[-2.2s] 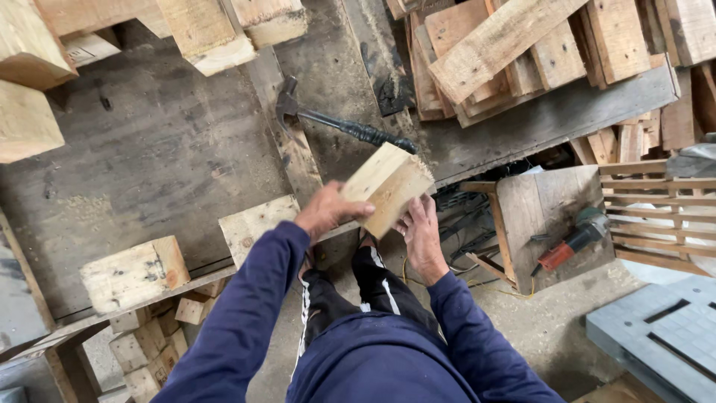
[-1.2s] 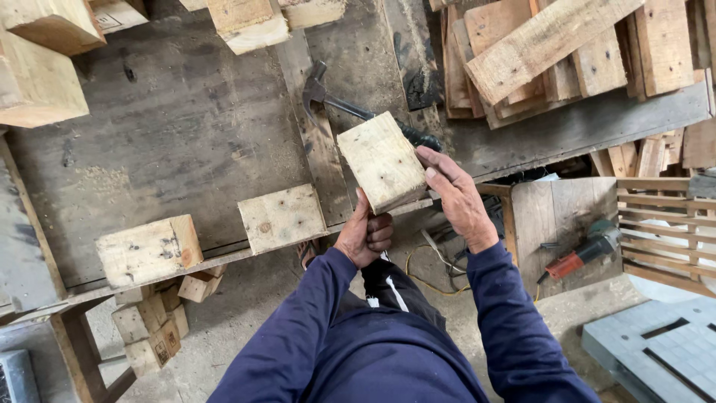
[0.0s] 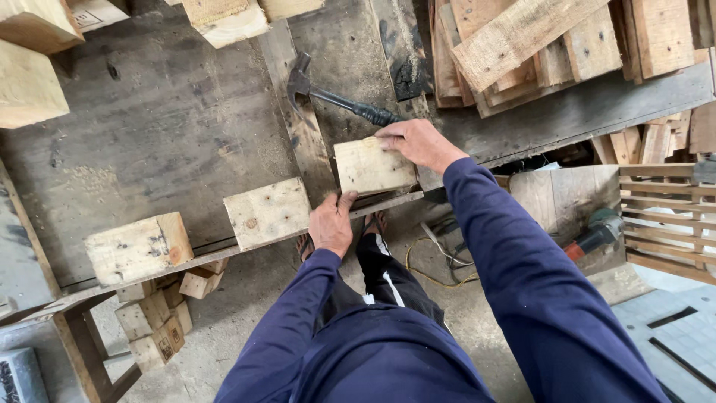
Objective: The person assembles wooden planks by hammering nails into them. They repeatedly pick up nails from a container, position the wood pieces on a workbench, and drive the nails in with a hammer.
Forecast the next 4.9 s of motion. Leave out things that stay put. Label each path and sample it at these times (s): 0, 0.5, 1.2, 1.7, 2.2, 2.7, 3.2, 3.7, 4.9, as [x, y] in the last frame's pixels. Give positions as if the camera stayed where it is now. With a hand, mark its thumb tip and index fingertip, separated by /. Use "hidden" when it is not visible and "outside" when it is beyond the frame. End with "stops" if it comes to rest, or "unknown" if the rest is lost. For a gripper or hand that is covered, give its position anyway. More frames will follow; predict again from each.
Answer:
pale wooden block: [374, 167] [374, 159] [381, 191] [383, 188] [394, 174] stops
wooden block with dark marks: [139, 247] [139, 247] [139, 247] [139, 247] [139, 247] [139, 247] [139, 258] [144, 250] [157, 241]
left hand: [352, 190]/[342, 202] [348, 156]/[336, 184] [372, 220]/[361, 213] [373, 232]/[353, 217] [361, 251]/[354, 241] [102, 296]/[70, 313] [101, 292]/[118, 290] [98, 297]/[115, 282] outside
right hand: [380, 143]/[378, 132] [386, 136]/[381, 129] [397, 168]/[383, 162] [402, 171]/[386, 160] [391, 203]/[376, 176] [167, 309]/[120, 252] [160, 291]/[107, 240] [142, 255]/[158, 221] [147, 267]/[171, 224]

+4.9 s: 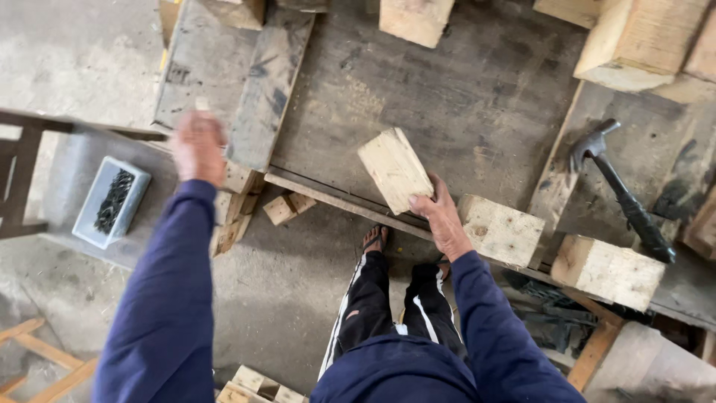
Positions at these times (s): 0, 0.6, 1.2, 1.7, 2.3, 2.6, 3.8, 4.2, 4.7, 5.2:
wooden block with dark marks: [395, 170] [391, 169] [382, 170] [366, 179] [398, 172] stops
long wooden plank: outside outside outside outside outside outside [698, 271] [552, 253] [558, 252] [579, 268]
left hand: [232, 116]/[238, 120] [365, 187]/[358, 178] [381, 220]/[343, 165] [336, 202]/[323, 152] [395, 243]/[402, 251] [575, 266]/[582, 278] [489, 213]/[478, 205] [381, 183]/[372, 171] [586, 285]/[599, 237] [639, 333]/[669, 287]
right hand: [411, 195]/[421, 169] [384, 236]/[409, 200] [415, 163]/[413, 142] [389, 183]/[404, 160] [436, 232]/[442, 212] [625, 303]/[630, 289] outside [668, 318]/[671, 307] [651, 333]/[672, 311] [631, 334]/[687, 291]

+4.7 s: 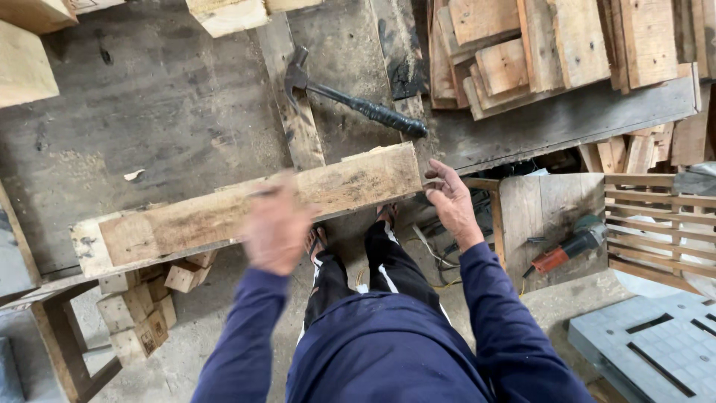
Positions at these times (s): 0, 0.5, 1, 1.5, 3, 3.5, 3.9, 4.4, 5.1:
long wooden plank: [260, 208] [290, 205] [300, 199] [297, 198] [269, 200] [277, 208] [275, 212] [264, 209] [260, 214]
claw hammer: [347, 102] [347, 102] [347, 102] [347, 102] [464, 226] [426, 241] [453, 256] [437, 238] [637, 358]
single nail: hidden hidden hidden hidden hidden [404, 171] [411, 182] stops
left hand: [316, 209]/[282, 170] [409, 200]/[392, 152] [413, 197]/[396, 148] [411, 201]/[396, 146] [378, 157]/[381, 156] [411, 174]/[414, 166] [405, 186]/[411, 177] [378, 167]/[381, 155] [364, 162]/[367, 149]
right hand: [424, 190]/[430, 159] [415, 203]/[421, 138] [417, 199]/[422, 137] [416, 200]/[424, 138] [438, 259]/[441, 260] [416, 276]/[414, 280] [439, 284]/[434, 285] [438, 278]/[435, 285] [559, 335]/[531, 307]

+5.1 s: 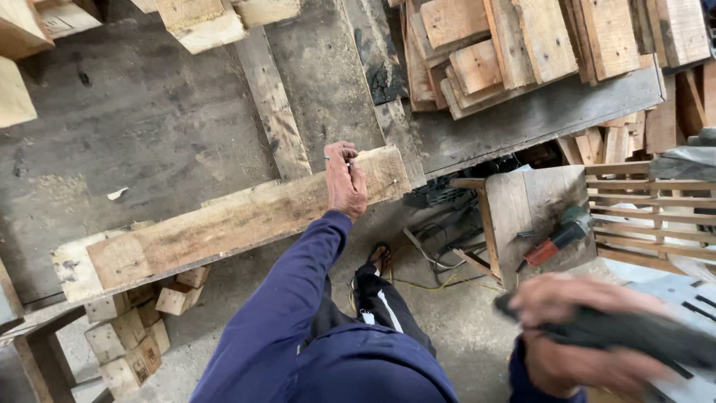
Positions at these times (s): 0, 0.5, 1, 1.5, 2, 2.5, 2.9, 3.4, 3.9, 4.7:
long wooden plank: [246, 221] [244, 219] [256, 222] [255, 218] [257, 217] [256, 208] [253, 221] [242, 213] [244, 223] [240, 222]
claw hammer: [638, 336] [651, 340] [444, 229] [420, 225] [416, 254] [353, 277] [384, 287] [394, 237] [385, 240] [389, 287]
single nail: hidden hidden hidden [340, 176] [335, 166] [329, 156] [325, 148] [340, 162] stops
left hand: [349, 161]/[351, 148] [345, 151]/[352, 140] [348, 139]/[352, 139] [347, 182]/[343, 177] [341, 157]/[342, 148] [337, 156]/[340, 147] [336, 155]/[329, 137] [347, 171]/[344, 161] [335, 169]/[335, 156] [341, 173]/[340, 167]
right hand: [557, 319]/[527, 293] [598, 351]/[541, 298] [438, 259]/[434, 264] [421, 262]/[419, 268] [403, 284]/[403, 295] [338, 296]/[340, 311] [356, 311]/[358, 318] [382, 279]/[385, 283] [379, 267]/[383, 276] [432, 288]/[434, 279]

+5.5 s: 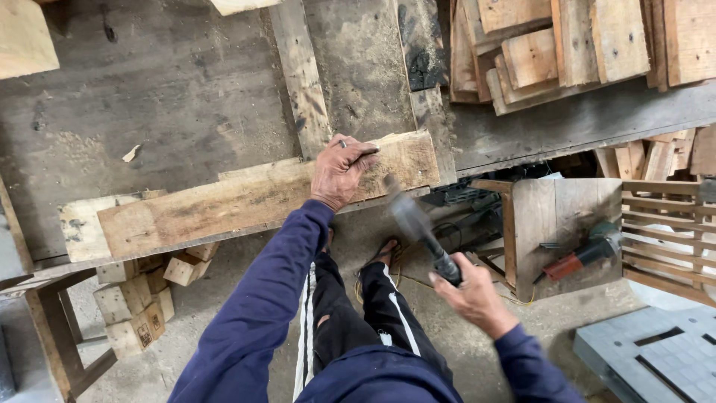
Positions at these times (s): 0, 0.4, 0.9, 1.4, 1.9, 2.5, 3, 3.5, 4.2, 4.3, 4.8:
long wooden plank: [266, 199] [264, 198] [263, 201] [271, 199] [275, 195] [276, 198] [277, 196] [239, 214] [239, 214] [239, 214] hidden
claw hammer: [427, 237] [443, 232] [423, 224] [574, 218] [546, 283] [615, 346] [407, 196] [323, 126] hidden hidden hidden
left hand: [379, 163]/[378, 153] [379, 167]/[379, 158] [364, 159]/[372, 137] [337, 152]/[320, 105] [333, 140]/[309, 94] [331, 141]/[308, 92] [336, 140]/[313, 91] [326, 194]/[315, 171] outside/[160, 402] outside outside
right hand: [433, 275]/[443, 272] [425, 273]/[421, 270] [426, 265]/[420, 269] [498, 299]/[463, 276] [526, 322]/[495, 281] [510, 324]/[490, 270] [406, 228]/[406, 230] [352, 182]/[346, 154] outside outside outside

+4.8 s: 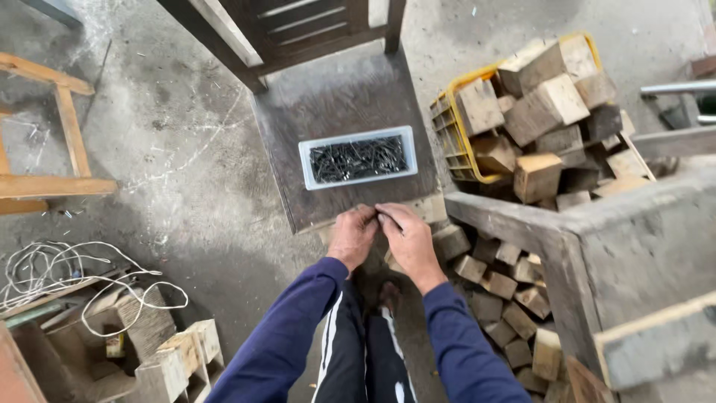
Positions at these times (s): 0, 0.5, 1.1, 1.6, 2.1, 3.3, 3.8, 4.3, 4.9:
bunch of nails: hidden hidden hidden hidden [369, 153] [346, 136] [408, 206] [550, 395] outside
single nail: hidden hidden hidden hidden hidden [362, 133] [436, 185] [611, 402] outside
left hand: [374, 214]/[378, 208] [333, 149]/[330, 136] [388, 135]/[385, 126] [367, 125]/[373, 131] [358, 127]/[371, 121] [335, 121]/[350, 122] [405, 178]/[414, 187] [584, 376]/[575, 387] outside
right hand: [383, 214]/[382, 202] [352, 141]/[352, 124] [395, 152]/[397, 147] [396, 142]/[398, 140] [397, 133]/[396, 133] [366, 136]/[364, 132] [440, 199]/[437, 191] outside outside

